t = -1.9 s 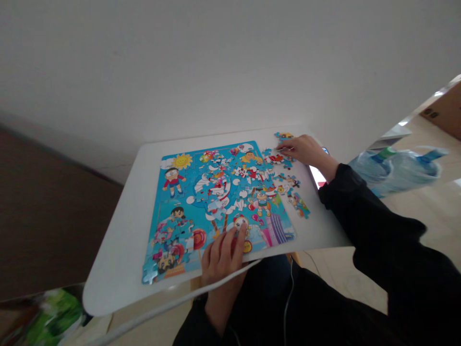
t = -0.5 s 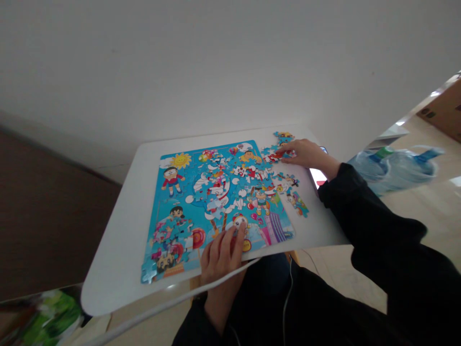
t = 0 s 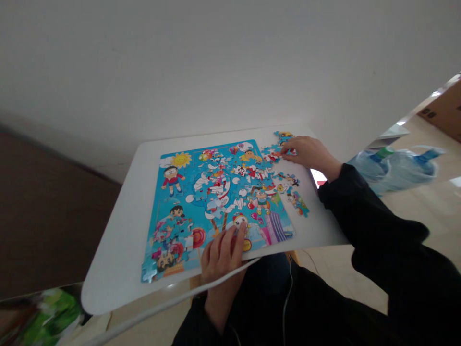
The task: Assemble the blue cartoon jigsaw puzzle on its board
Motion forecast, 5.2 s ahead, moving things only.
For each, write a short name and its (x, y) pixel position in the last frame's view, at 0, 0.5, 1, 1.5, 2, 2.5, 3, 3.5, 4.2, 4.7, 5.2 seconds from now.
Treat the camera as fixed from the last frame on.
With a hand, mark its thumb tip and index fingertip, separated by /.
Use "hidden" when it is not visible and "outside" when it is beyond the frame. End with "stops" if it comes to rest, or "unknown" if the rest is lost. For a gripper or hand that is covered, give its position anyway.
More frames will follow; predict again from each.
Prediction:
right hand: (281, 155)/(279, 155) (251, 203)/(235, 187) (230, 230)/(211, 205) (217, 185)/(212, 178) (208, 172)/(199, 158) (226, 182)/(217, 173) (225, 188)/(214, 178) (262, 220)/(246, 211) (274, 247)/(257, 229) (262, 227)/(250, 205) (235, 202)/(227, 183)

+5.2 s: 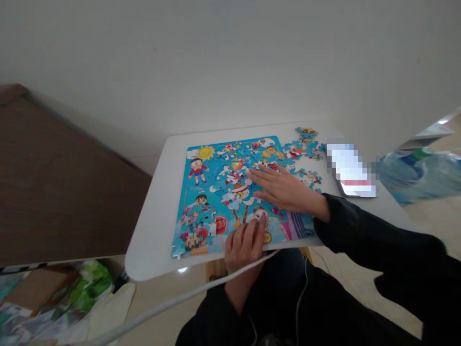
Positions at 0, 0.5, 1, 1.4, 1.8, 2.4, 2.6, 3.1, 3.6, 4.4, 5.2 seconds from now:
blue and white puzzle piece: hidden hidden hidden (268, 173) (268, 175) (266, 184) (263, 188) (246, 209) (250, 216) stops
right hand: (256, 194)/(248, 176) (287, 167)/(286, 167) (277, 168)/(268, 165) (274, 175)/(268, 168) (271, 175)/(265, 175) (273, 197)/(264, 187) (269, 195)/(258, 183) (246, 213)/(251, 210) (253, 217)/(255, 223) (252, 220)/(247, 218) (254, 216)/(249, 218)

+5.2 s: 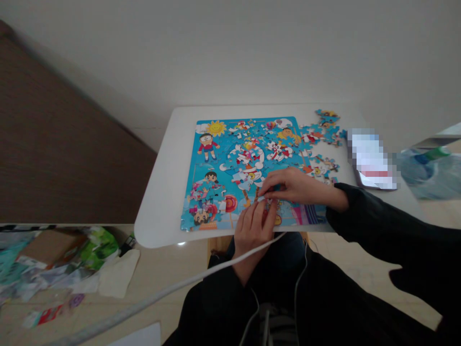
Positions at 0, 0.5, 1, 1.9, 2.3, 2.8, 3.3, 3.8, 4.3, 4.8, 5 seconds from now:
left hand: (269, 216)/(274, 204) (271, 218)/(274, 205) (267, 218)/(275, 203) (264, 233)/(271, 216) (262, 233)/(270, 216) (262, 231)/(269, 217) (263, 230)/(269, 219) (268, 233)/(274, 220) (270, 230)/(279, 221) (274, 218)/(279, 210) (275, 219)/(279, 210)
right hand: (265, 197)/(259, 198) (265, 199)/(260, 202) (314, 201)/(302, 191) (328, 205)/(322, 194) (324, 193)/(314, 172) (287, 227)/(278, 200) (293, 229)/(286, 219) (294, 233)/(288, 226) (297, 227)/(290, 223) (295, 221)/(288, 216) (296, 220)/(290, 217)

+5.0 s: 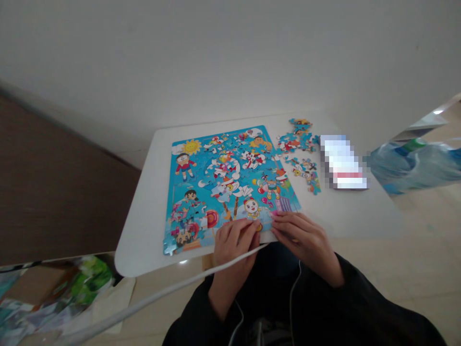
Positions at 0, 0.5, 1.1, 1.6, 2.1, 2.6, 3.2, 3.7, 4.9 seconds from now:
puzzle piece with yellow bell: (225, 169) (225, 169) (225, 171) (235, 182) (230, 187) stops
left hand: (256, 233)/(259, 223) (272, 240)/(259, 225) (272, 241)/(259, 224) (272, 239)/(259, 224) (270, 238)/(260, 224) (273, 241)/(259, 225) (264, 237)/(260, 222) (257, 232)/(261, 222) (257, 239)/(262, 221)
right hand: (276, 232)/(269, 229) (248, 199)/(244, 196) (228, 177)/(225, 174) (229, 191)/(234, 181) (231, 189)/(235, 183) (279, 220)/(264, 223) (276, 223)/(265, 217) (277, 228)/(264, 221) (294, 217)/(281, 212)

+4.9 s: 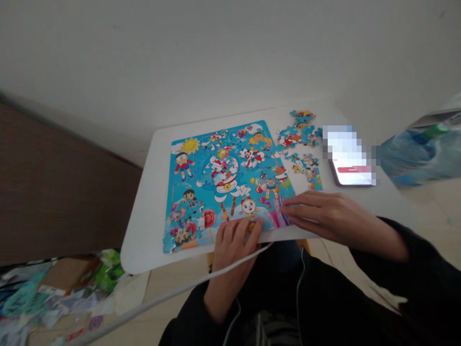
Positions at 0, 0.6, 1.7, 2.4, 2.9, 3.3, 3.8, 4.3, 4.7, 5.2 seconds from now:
orange, white and red puzzle piece: (280, 172) (280, 171) (298, 159) stops
puzzle piece with boy's face: (314, 180) (314, 180) (314, 180) (314, 180) (314, 180) (313, 177) (311, 171) (280, 178) (274, 180) (274, 180)
left hand: (255, 238)/(260, 220) (274, 231)/(280, 209) (270, 230)/(280, 212) (273, 232)/(285, 215) stops
right hand: (291, 217)/(279, 212) (272, 180)/(265, 170) (290, 161)/(289, 158) (294, 149)/(291, 149) (314, 164)/(315, 160) (311, 189)/(307, 165) (306, 181)/(307, 168) (280, 189)/(278, 179) (278, 188)/(274, 178) (281, 194)/(274, 173)

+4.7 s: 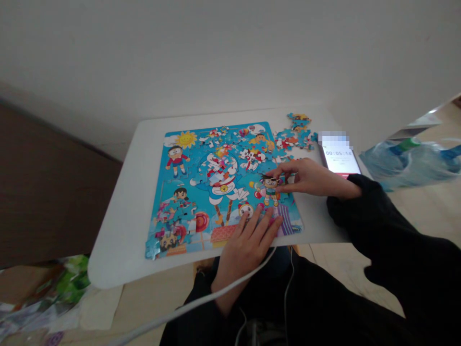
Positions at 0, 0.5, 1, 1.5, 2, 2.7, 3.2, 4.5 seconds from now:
right hand: (275, 191)/(270, 181) (278, 197)/(270, 175) (279, 197)/(274, 178) (278, 196)/(274, 188) (279, 196)/(268, 189) (311, 142)/(306, 136) (308, 149)/(303, 141) (303, 161)/(303, 153)

